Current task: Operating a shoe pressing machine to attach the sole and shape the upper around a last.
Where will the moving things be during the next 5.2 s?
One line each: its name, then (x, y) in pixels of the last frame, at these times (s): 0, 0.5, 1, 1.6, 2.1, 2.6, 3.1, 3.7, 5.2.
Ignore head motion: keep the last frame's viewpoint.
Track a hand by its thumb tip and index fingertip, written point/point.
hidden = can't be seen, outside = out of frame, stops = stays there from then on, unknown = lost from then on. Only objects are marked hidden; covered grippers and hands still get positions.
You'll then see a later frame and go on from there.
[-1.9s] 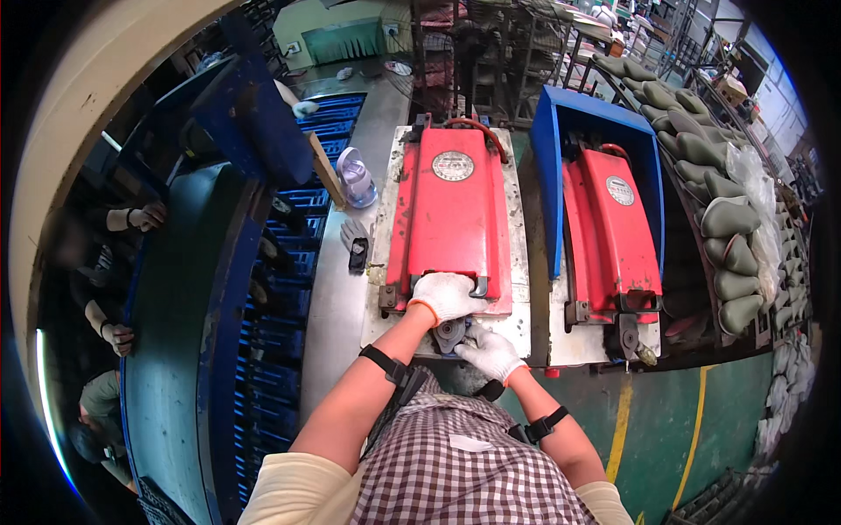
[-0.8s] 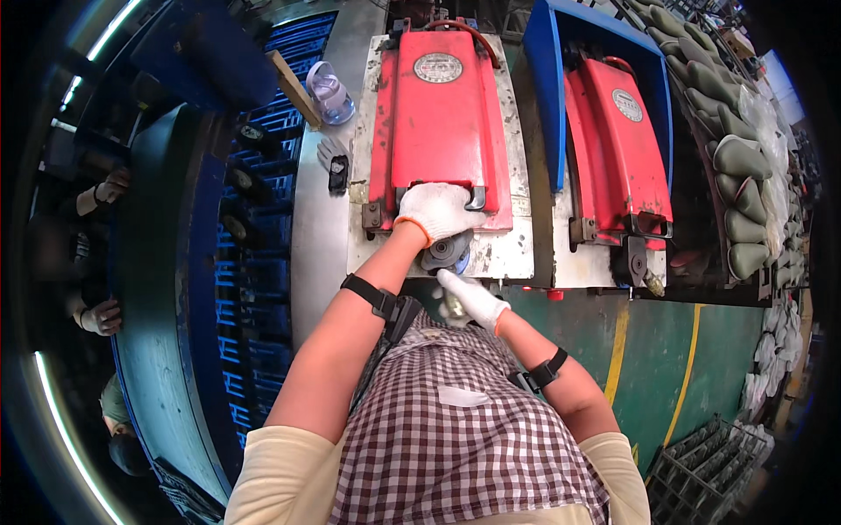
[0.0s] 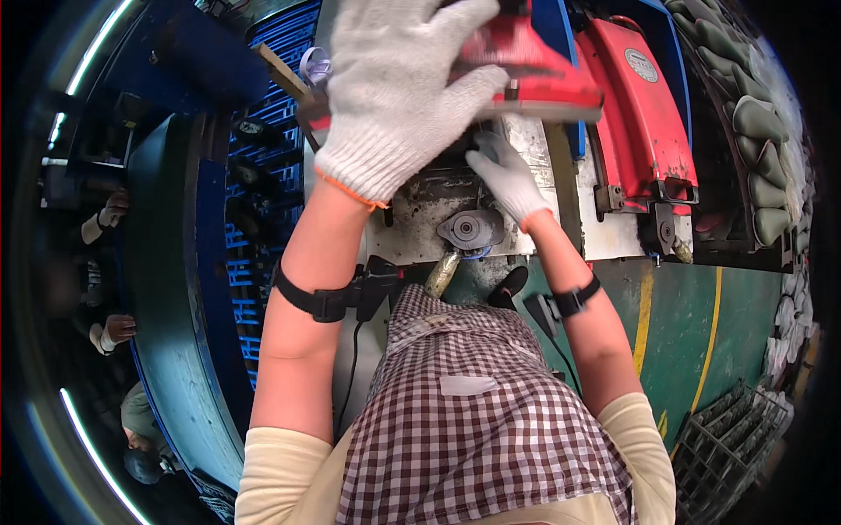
red press lid: (506, 72) (412, 11) (392, 57) (392, 57) (392, 57) hidden hidden hidden hidden
black leather shoe on last: hidden (441, 113) (429, 241) (407, 298) (431, 311) (436, 312) (422, 263) (402, 268) (290, 275)
left hand: (488, 84)/outside (414, 34)/outside (340, 161)/(384, 149) (313, 217)/(366, 199) (360, 235)/(394, 223) (349, 209)/(378, 204) (352, 217)/(358, 192) (344, 228)/(336, 192) (281, 271)/(281, 273)
right hand: (470, 154)/(480, 133) (461, 120)/(471, 102) (514, 251)/(475, 229) (493, 280)/(462, 267) (498, 280)/(477, 279) (498, 297)/(461, 289) (477, 254)/(428, 261) (466, 253)/(416, 267) (450, 227)/(448, 214)

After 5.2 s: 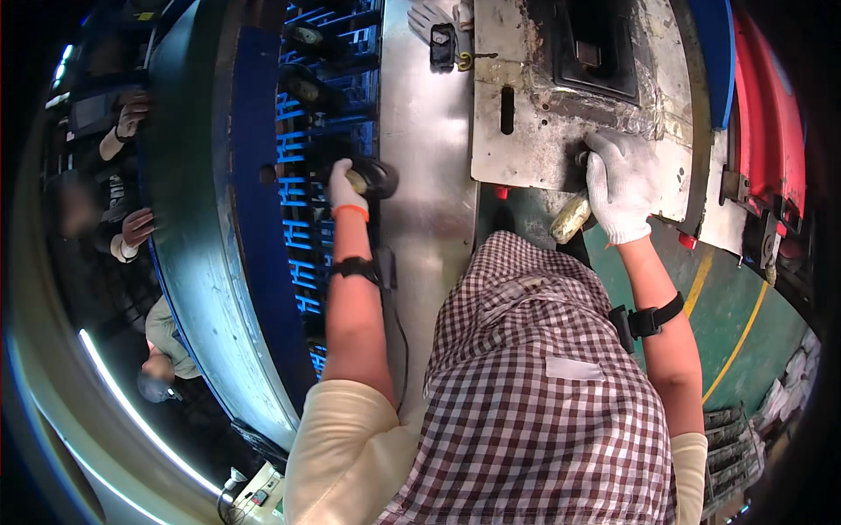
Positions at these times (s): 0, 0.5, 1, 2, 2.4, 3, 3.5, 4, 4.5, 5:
black leather shoe on last: (357, 171) (306, 145) (320, 142) stops
black leather shoe on last: hidden hidden (322, 327) (320, 323) (331, 303) (343, 259) (338, 259) (395, 233) (627, 121) (628, 19)
left hand: (341, 163)/(340, 164) (323, 153)/(289, 168) (399, 202)/(373, 193) (310, 321)/(317, 314) (330, 312)/(338, 301) (349, 241)/(340, 279) (346, 246)/(328, 280) (389, 252)/(412, 229) (528, 30)/(539, 28) (625, 43)/outside
right hand: (591, 155)/(591, 139) (595, 158)/(592, 142) (601, 158)/(596, 143) (640, 139)/(634, 121) (618, 145)/(620, 132) (603, 148)/(599, 135) (600, 152)/(597, 141) (541, 195)/(538, 163) (603, 158)/(614, 97) (566, 51)/(586, 20)

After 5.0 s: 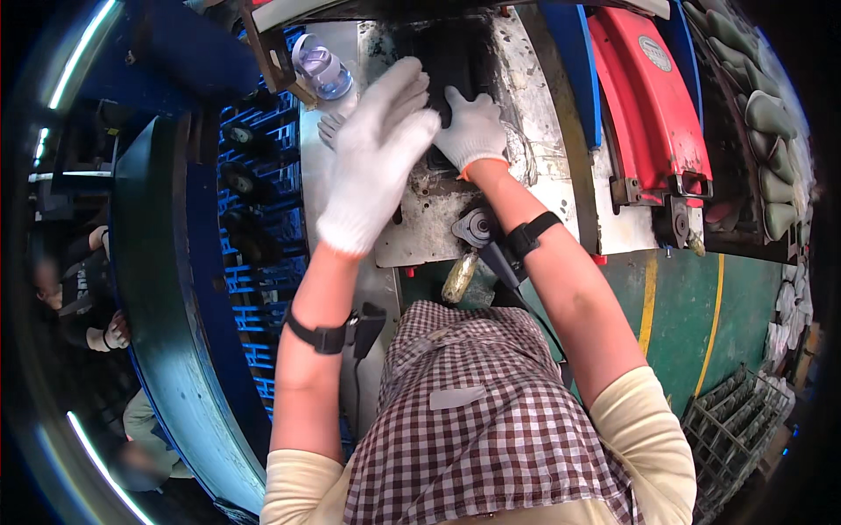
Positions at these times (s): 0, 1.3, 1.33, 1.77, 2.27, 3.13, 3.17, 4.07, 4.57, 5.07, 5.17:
red press lid: (381, 9) (458, 88) (455, 89) (450, 92) (441, 86) (412, 90) stops
red press lid: (653, 102) (653, 102) (653, 102) (653, 102) (653, 102) (642, 86) (643, 85) (751, 49) outside stops
press latch with brass-colored lever: (468, 252) (468, 252) (464, 258) (459, 263) (508, 226) stops
press latch with brass-colored lever: (686, 228) (686, 228) (686, 228) (686, 228) (686, 228) (653, 240) stops
black leather shoe on last: hidden hidden hidden hidden hidden hidden hidden (634, 126) (523, 251) (467, 274) (462, 268)
left hand: (430, 115)/(408, 65) (510, 168)/(491, 154) (505, 174)/(487, 160) (495, 185)/(473, 175) (468, 163)/(463, 155) (654, 208)/(682, 187) (656, 205)/(685, 184) unknown
right hand: (439, 124)/(454, 89) (481, 291)/(475, 279) (473, 289)/(464, 276) (457, 258)/(435, 257) (596, 222)/(593, 214) (649, 261)/(649, 258) (646, 264)/(646, 262) (663, 135)/(650, 136) (583, 292)/(543, 262) (512, 287)/(477, 280) (511, 285)/(464, 288)

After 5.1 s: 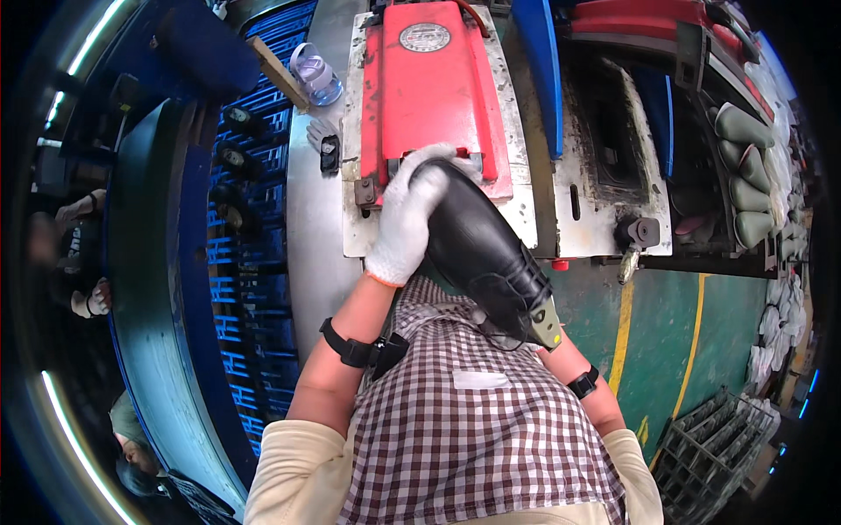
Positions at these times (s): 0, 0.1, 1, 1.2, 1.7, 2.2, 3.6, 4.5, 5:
black leather shoe on last: (486, 256) (479, 252) (403, 262) (393, 265) (365, 284) (357, 287) (276, 294) (228, 255) (228, 255)
left hand: (446, 177)/(449, 147) (393, 156)/(426, 148) (322, 197)/(352, 186) (317, 206)/(347, 196) (433, 301)/(438, 236) (390, 284)/(413, 243) (277, 293)/(282, 286) (275, 332)/(256, 338) (237, 377)/(246, 367)
right hand: (518, 277)/(486, 271) (520, 272)/(478, 273) (459, 253)/(413, 262) (446, 260)/(401, 267) (435, 258)/(403, 276) (424, 259)/(391, 279) (442, 222)/(441, 189) (478, 222)/(474, 198) (484, 219)/(481, 196)

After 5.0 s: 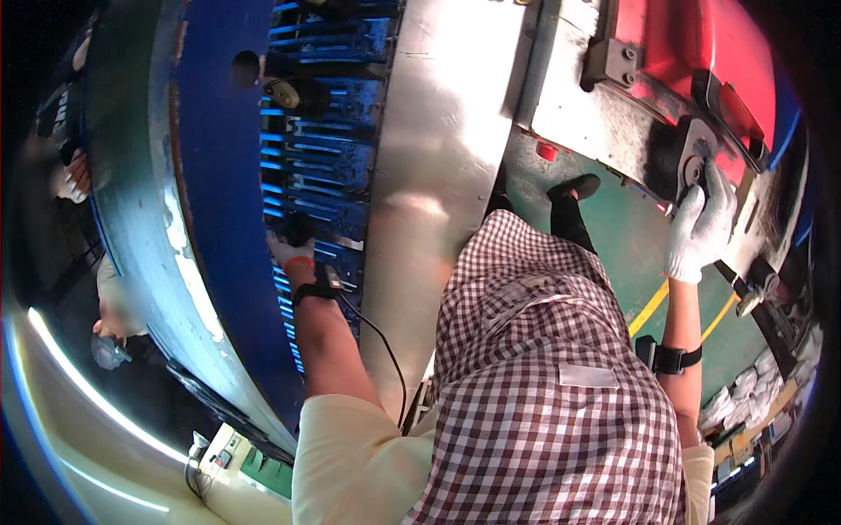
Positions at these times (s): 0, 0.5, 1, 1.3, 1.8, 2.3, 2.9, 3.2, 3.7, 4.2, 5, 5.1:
black leather shoe on last: (297, 232) (301, 225) (394, 192) (552, 149) (731, 199) (702, 236) (750, 267) (768, 271) (773, 257) (809, 240) (804, 171) (801, 170)
left hand: (264, 233)/(278, 218) (276, 220)/(286, 214) (370, 218)/(384, 194) (501, 254)/(513, 165) (680, 78)/outside (657, 37)/outside (668, 42)/(672, 34) (710, 76)/(693, 38) (722, 92)/(699, 41) unknown
right hand: (699, 187)/(711, 162) (698, 184)/(709, 163) (697, 188)/(710, 167) (634, 252)/(634, 163) (690, 295)/(673, 146) (697, 313)/(658, 195) (720, 269)/(690, 285) (732, 280)/(708, 295) (752, 260)/(745, 262) (808, 267)/(796, 222) (782, 181)/(797, 175) (780, 180)/(796, 175)

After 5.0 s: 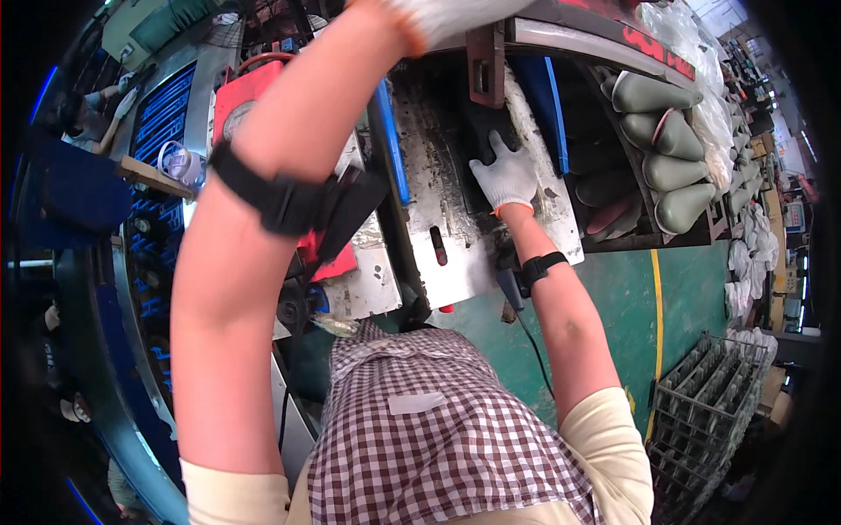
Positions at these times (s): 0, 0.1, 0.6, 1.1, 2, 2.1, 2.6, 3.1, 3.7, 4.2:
red press lid: (585, 29) (580, 29) (524, 97) (483, 130) (448, 139) stops
press latch with brass-colored lever: (507, 282) (507, 282) (507, 282) (528, 278) (542, 258) stops
left hand: outside outside (577, 154)/(602, 116) (512, 242)/(528, 232) (292, 266)/(296, 258) (293, 270)/(288, 261) (330, 266)/(309, 258) stops
right hand: (476, 163)/(495, 134) (476, 164)/(498, 135) (556, 282)/(547, 285) (545, 298)/(520, 297) (382, 295)/(381, 284) (338, 312)/(347, 293) (326, 312)/(336, 293) stops

